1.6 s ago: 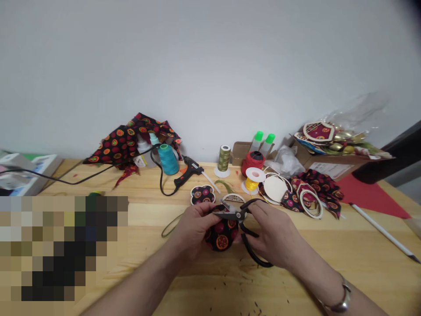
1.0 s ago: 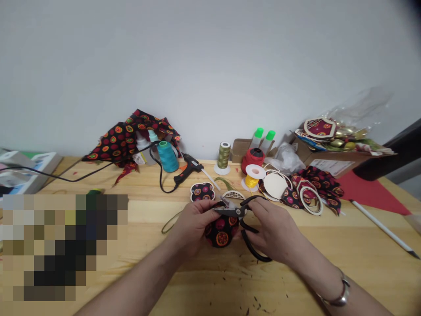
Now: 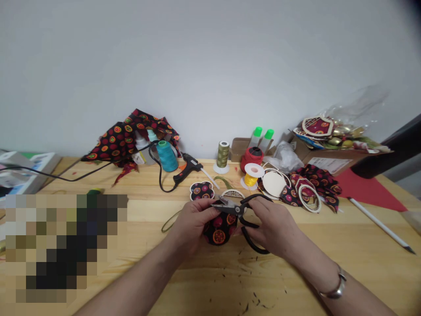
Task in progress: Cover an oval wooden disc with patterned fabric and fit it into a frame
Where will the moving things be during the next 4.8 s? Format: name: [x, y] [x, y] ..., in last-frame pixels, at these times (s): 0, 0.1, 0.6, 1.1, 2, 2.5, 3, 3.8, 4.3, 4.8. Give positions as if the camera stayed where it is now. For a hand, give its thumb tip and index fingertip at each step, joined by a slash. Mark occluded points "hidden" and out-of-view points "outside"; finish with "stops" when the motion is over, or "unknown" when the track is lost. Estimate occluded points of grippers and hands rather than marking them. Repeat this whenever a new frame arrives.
black-handled scissors: [241, 216] [241, 216] [251, 207] [255, 211] [253, 210] [243, 215] [245, 213] [242, 216] stops
oval piece of dark patterned fabric: [220, 226] [220, 226] [224, 220] [223, 219] [220, 212] [215, 207] [213, 206] [216, 208] stops
left hand: [227, 208]/[228, 206] [227, 207]/[229, 206] [227, 204]/[229, 205] [224, 205]/[225, 201] [228, 209]/[231, 206] [224, 204]/[223, 199] [224, 202]/[223, 199] [225, 207]/[225, 201] stops

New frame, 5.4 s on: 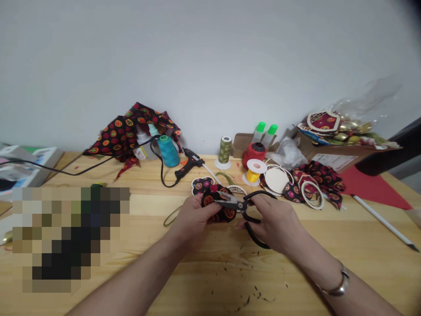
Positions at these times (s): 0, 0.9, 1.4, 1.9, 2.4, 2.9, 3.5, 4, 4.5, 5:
black-handled scissors: [244, 211] [244, 212] [245, 211] [245, 211] [244, 212] [252, 206] [262, 200] [259, 204] [265, 196] [265, 196]
oval piece of dark patterned fabric: [218, 204] [218, 204] [218, 204] [219, 205] [218, 204] [219, 204] [229, 209] [227, 213] [232, 205] [231, 205]
left hand: [228, 202]/[228, 198] [228, 202]/[229, 197] [229, 202]/[228, 196] [229, 203]/[228, 197] [228, 203]/[228, 197] [226, 201]/[228, 196] [239, 221]/[241, 208] [240, 221]/[241, 213] [226, 216]/[241, 205] [232, 210]/[235, 211]
right hand: [245, 217]/[248, 207] [241, 221]/[247, 209] [241, 220]/[249, 208] [241, 220]/[248, 207] [241, 221]/[247, 208] [243, 213]/[253, 212] [243, 209]/[253, 207] [240, 215]/[251, 211] [244, 207]/[255, 204] [245, 204]/[254, 203]

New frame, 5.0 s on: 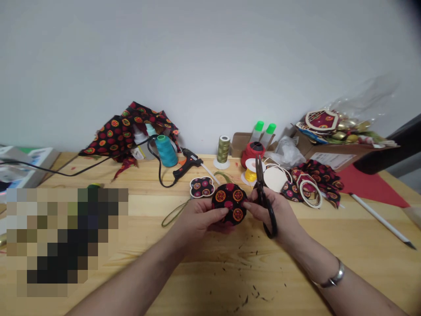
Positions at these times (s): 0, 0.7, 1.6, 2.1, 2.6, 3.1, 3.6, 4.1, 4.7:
black-handled scissors: [263, 196] [244, 213] [244, 209] [244, 209] [245, 210] [236, 249] [238, 257] [250, 257] [252, 258]
oval piece of dark patterned fabric: [229, 205] [219, 203] [216, 197] [216, 198] [217, 199] [212, 190] [217, 192] [219, 196] [227, 206]
left hand: [230, 210]/[233, 210] [225, 199]/[227, 196] [225, 202]/[226, 196] [224, 201]/[226, 196] [224, 201]/[226, 196] [221, 194]/[219, 190] [224, 200]/[223, 197] [227, 206]/[226, 200] [232, 215]/[237, 206]
right hand: [243, 203]/[253, 202] [242, 218]/[246, 207] [244, 213]/[248, 205] [245, 212]/[248, 206] [245, 212]/[248, 206] [249, 251]/[243, 248] [241, 257]/[244, 253] [243, 236]/[248, 242] [239, 200]/[235, 206]

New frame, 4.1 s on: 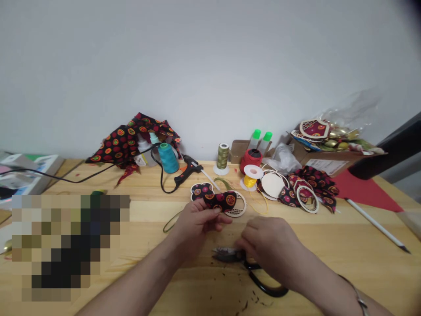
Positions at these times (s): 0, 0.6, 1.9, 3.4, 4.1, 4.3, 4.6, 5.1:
oval piece of dark patterned fabric: [219, 201] [226, 211] [233, 209] [234, 215] [234, 222] stops
left hand: [226, 211]/[226, 205] [231, 219]/[236, 211] [230, 211]/[242, 210] [228, 211]/[233, 213] [233, 217]/[237, 219] [231, 217]/[236, 223] [230, 219]/[237, 226] [231, 218]/[236, 220]
right hand: [242, 240]/[247, 247] [237, 205]/[234, 211] [252, 197]/[242, 197] [242, 203]/[240, 198] [239, 216]/[233, 214] [238, 217]/[233, 217] [238, 218]/[232, 222] [241, 210]/[238, 216]

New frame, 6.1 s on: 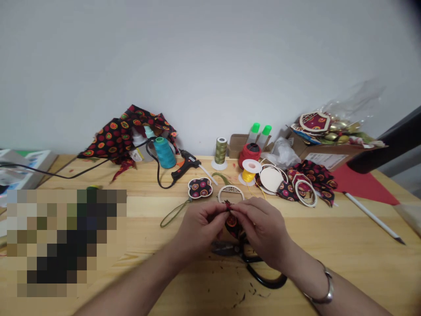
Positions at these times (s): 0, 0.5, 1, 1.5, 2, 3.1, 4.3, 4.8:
black-handled scissors: [248, 255] [248, 255] [248, 255] [248, 255] [248, 255] [248, 255] [244, 256] [282, 226]
oval piece of dark patterned fabric: [232, 219] [230, 220] [229, 210] [228, 206] [229, 217] [231, 211] [214, 193] [215, 191]
left hand: [227, 213]/[235, 212] [228, 214]/[239, 216] [227, 206]/[231, 207] [222, 205]/[226, 202] [230, 208]/[232, 213] [227, 209]/[230, 214] [216, 193]/[217, 196] [215, 192]/[216, 194]
right hand: [238, 211]/[230, 209] [237, 213]/[232, 216] [234, 241]/[237, 256] [239, 199]/[236, 188] [234, 204]/[233, 208] [237, 197]/[235, 203] [273, 261]/[243, 247] [274, 232]/[274, 212]

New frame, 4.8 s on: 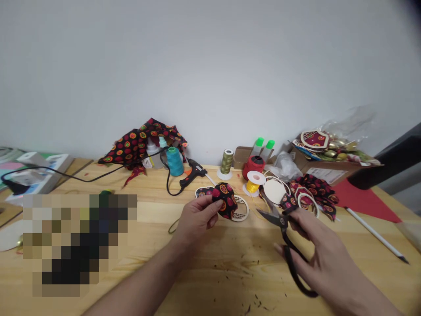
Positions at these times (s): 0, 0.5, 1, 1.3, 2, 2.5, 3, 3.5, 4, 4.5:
black-handled scissors: [287, 234] [244, 222] [243, 224] [243, 223] [243, 223] [243, 223] [243, 224] [243, 224] [263, 208] [267, 207]
oval piece of dark patterned fabric: [224, 200] [227, 203] [228, 203] [228, 202] [227, 203] [227, 203] [227, 204] [227, 204] [230, 205] [233, 215]
left hand: [225, 201]/[224, 203] [227, 204]/[227, 204] [229, 206]/[229, 203] [228, 206]/[229, 202] [228, 206]/[229, 199] [229, 206]/[229, 201] [229, 206]/[229, 201] [229, 206]/[229, 199] [230, 208]/[227, 203] [239, 217]/[241, 214]
right hand: [279, 242]/[279, 222] [235, 232]/[247, 219] [239, 232]/[247, 222] [238, 232]/[246, 222] [237, 232]/[245, 222] [235, 233]/[244, 223] [235, 234]/[244, 225] [236, 234]/[245, 227] [243, 214]/[250, 217] [246, 218]/[254, 215]

